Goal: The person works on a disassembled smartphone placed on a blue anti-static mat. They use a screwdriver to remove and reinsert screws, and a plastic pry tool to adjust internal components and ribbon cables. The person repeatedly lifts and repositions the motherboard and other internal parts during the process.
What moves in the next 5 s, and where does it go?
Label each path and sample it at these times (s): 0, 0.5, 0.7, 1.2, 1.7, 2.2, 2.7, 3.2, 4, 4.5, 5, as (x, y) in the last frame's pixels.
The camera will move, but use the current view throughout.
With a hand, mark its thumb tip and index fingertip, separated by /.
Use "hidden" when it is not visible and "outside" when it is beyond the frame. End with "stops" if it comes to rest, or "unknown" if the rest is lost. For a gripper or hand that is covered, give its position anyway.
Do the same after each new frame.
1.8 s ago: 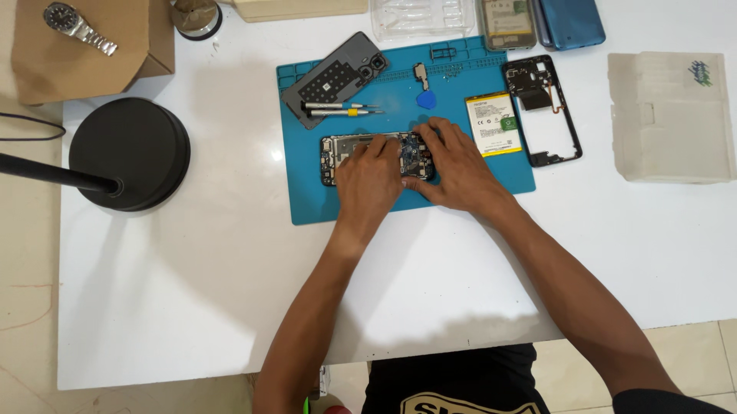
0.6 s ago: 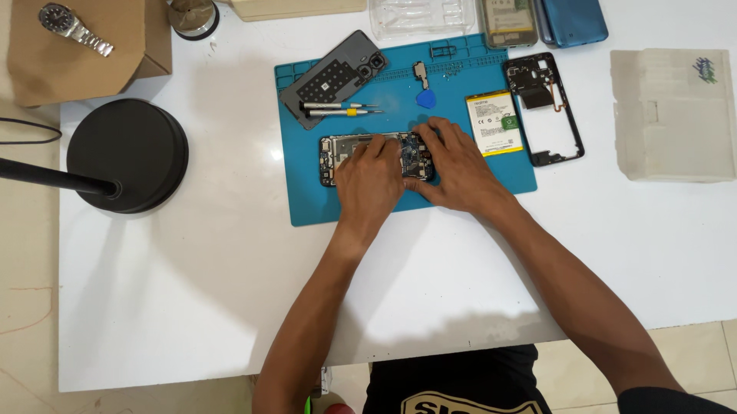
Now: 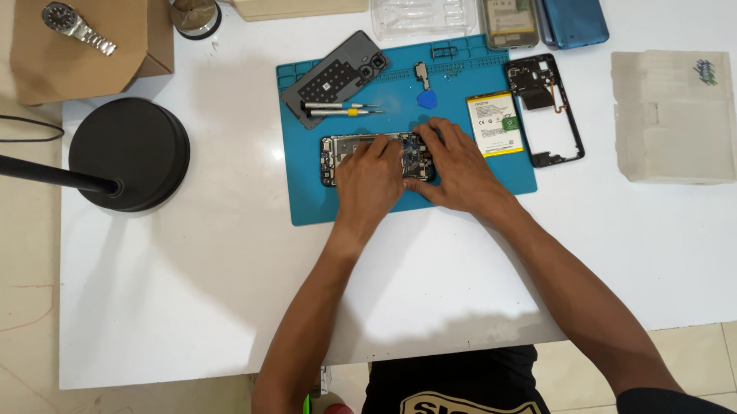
left hand: (398, 153)/(394, 153) (398, 154)/(394, 154) (397, 157)/(393, 159) (399, 179)/(399, 175) (395, 183)/(394, 176) (385, 177)/(385, 173) (393, 172)/(390, 168) (390, 175)/(389, 172) (391, 173)/(387, 160) (388, 169)/(390, 160) (389, 164)/(391, 154)
right hand: (405, 188)/(420, 124) (401, 189)/(419, 125) (400, 190)/(419, 124) (407, 191)/(419, 134) (408, 201)/(419, 142) (399, 209)/(418, 144) (403, 210)/(417, 149) (399, 209)/(418, 147) (398, 201)/(411, 141) (397, 197)/(414, 138) (399, 193)/(415, 132)

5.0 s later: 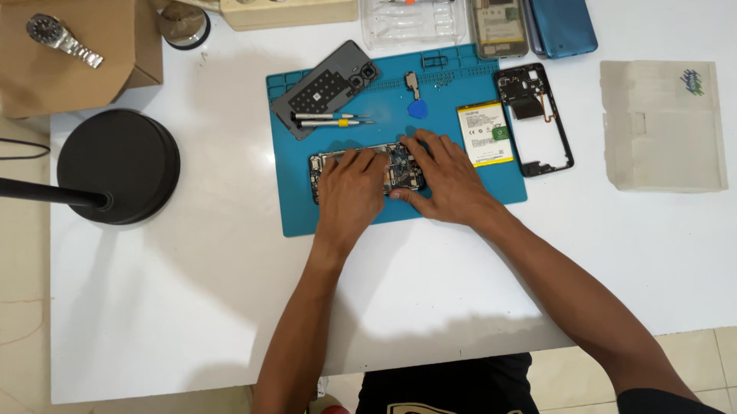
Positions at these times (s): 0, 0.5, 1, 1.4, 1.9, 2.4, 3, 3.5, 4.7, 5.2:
screwdriver with red collar: hidden hidden hidden (383, 166) (348, 96) stops
screwdriver with yellow collar: (335, 123) (335, 123) (335, 123) (335, 123) (335, 123) (335, 123) (344, 128) hidden (373, 176) (375, 175)
left hand: (382, 171)/(384, 160) (381, 165)/(383, 157) (373, 159)/(373, 154) (387, 170)/(389, 158) (338, 103)/(353, 75) (353, 94)/(360, 83) (335, 129)/(345, 118) (359, 171)/(367, 149) (375, 179)/(384, 156) (375, 179)/(383, 159)
right hand: (392, 199)/(408, 137) (390, 198)/(405, 137) (389, 197)/(400, 134) (400, 162)/(402, 159) (398, 152)/(421, 171) (402, 151)/(407, 142) (379, 201)/(400, 131) (380, 205)/(398, 131) (388, 197)/(386, 146) (388, 198)/(386, 145)

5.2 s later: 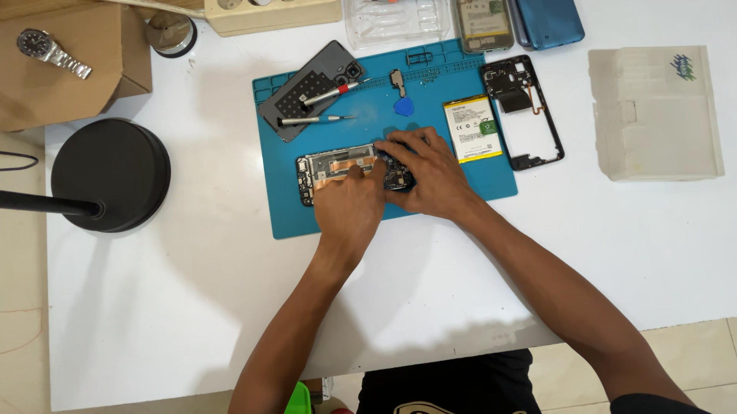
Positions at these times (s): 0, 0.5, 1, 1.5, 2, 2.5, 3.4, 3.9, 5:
right hand: (383, 197)/(378, 145) (383, 198)/(378, 145) (384, 196)/(378, 145) (384, 197)/(381, 144) (387, 197)/(382, 144) (382, 199)/(381, 144) (387, 193)/(384, 144) (392, 189)/(386, 140) (386, 192)/(392, 131)

